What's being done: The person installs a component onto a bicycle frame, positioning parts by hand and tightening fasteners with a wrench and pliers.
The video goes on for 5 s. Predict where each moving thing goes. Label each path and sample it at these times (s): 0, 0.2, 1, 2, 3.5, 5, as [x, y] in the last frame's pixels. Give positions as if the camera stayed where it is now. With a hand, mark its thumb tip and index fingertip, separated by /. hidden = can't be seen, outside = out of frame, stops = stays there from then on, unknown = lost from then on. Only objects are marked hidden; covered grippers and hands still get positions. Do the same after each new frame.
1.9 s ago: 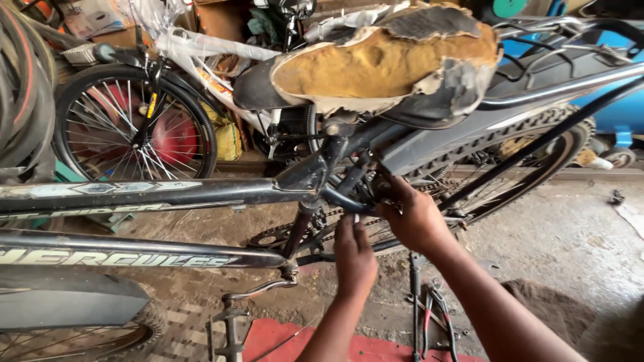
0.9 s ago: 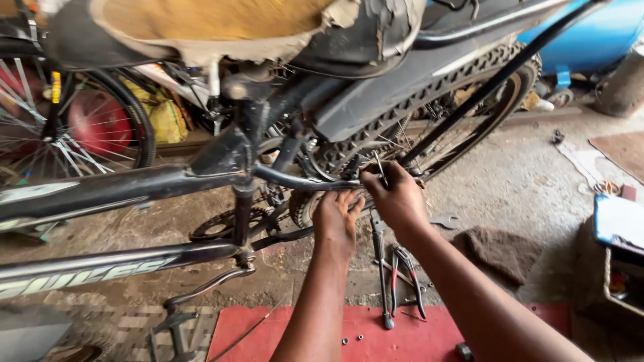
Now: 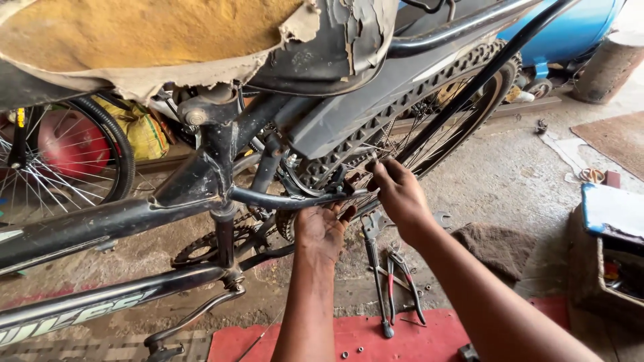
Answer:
small silver wrench: [378, 163] [360, 192] [368, 174] [350, 183] hidden [352, 192]
left hand: [322, 194]/[329, 196] [321, 191]/[330, 195] [318, 188]/[327, 190] [321, 190]/[324, 195] [314, 182]/[331, 181] [328, 205]/[333, 204]
right hand: [372, 166]/[368, 170] [360, 198]/[357, 187] [344, 187]/[366, 160] [356, 183]/[350, 183] [352, 202]/[343, 193] [361, 191]/[351, 181]

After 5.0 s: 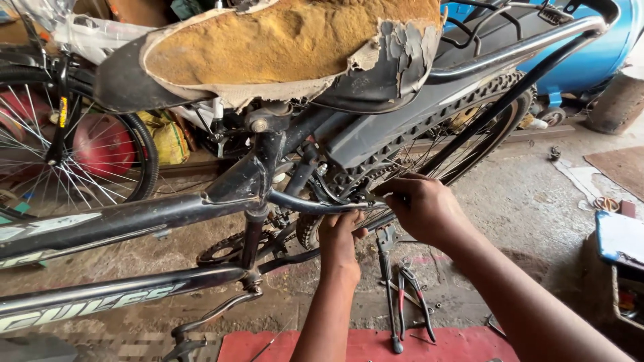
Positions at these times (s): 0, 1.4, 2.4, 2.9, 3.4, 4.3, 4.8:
small silver wrench: [378, 198] [370, 204] [398, 189] [392, 180] [388, 181] [394, 189] [338, 185]
left hand: [353, 210]/[358, 210] [334, 189]/[336, 201] [312, 214]/[341, 202] [341, 204]/[354, 204] [338, 202]/[351, 202] [348, 186]/[362, 184] [343, 192]/[361, 185]
right hand: [388, 197]/[378, 188] [367, 207]/[360, 214] [381, 203]/[389, 204] [363, 195]/[381, 200] [359, 196]/[380, 201] [398, 195]/[396, 184] [350, 194]/[345, 185]

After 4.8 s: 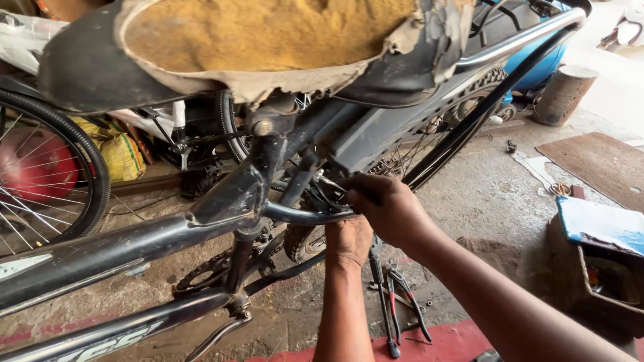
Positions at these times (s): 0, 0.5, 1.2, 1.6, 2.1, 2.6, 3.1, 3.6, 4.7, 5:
small silver wrench: [337, 187] [320, 192] [335, 187] [333, 186] [329, 186] [395, 203] [376, 195] [381, 184] hidden hidden
right hand: [352, 196]/[345, 186] [316, 208]/[311, 199] [342, 201]/[332, 177] [340, 200]/[325, 176] [346, 203]/[340, 194] [398, 207]/[393, 193] [386, 205]/[385, 202] [361, 203]/[376, 192] [392, 211]/[382, 203] [377, 211]/[365, 192]

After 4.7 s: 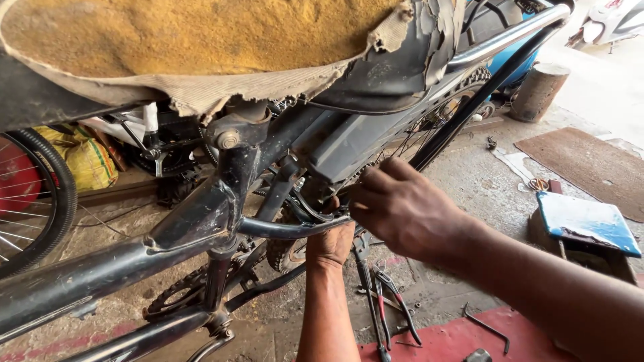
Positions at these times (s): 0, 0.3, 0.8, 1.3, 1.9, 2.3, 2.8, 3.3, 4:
small silver wrench: hidden hidden [360, 203] [355, 182] [319, 189] [316, 191] [312, 194] [397, 179] [508, 136]
left hand: [333, 198]/[337, 189] [333, 199]/[342, 190] [337, 205]/[340, 191] [329, 230]/[341, 216] [348, 218]/[347, 218] [349, 218]/[338, 204] [356, 223]/[343, 213] [339, 230]/[337, 231] [242, 261]/[205, 220]
right hand: [379, 222]/[368, 214] [363, 223]/[350, 203] [363, 203]/[355, 195] [360, 192]/[357, 182] [332, 199]/[327, 192] [333, 202]/[319, 186] [332, 208]/[320, 195] [395, 189]/[393, 189] [521, 145]/[479, 145]

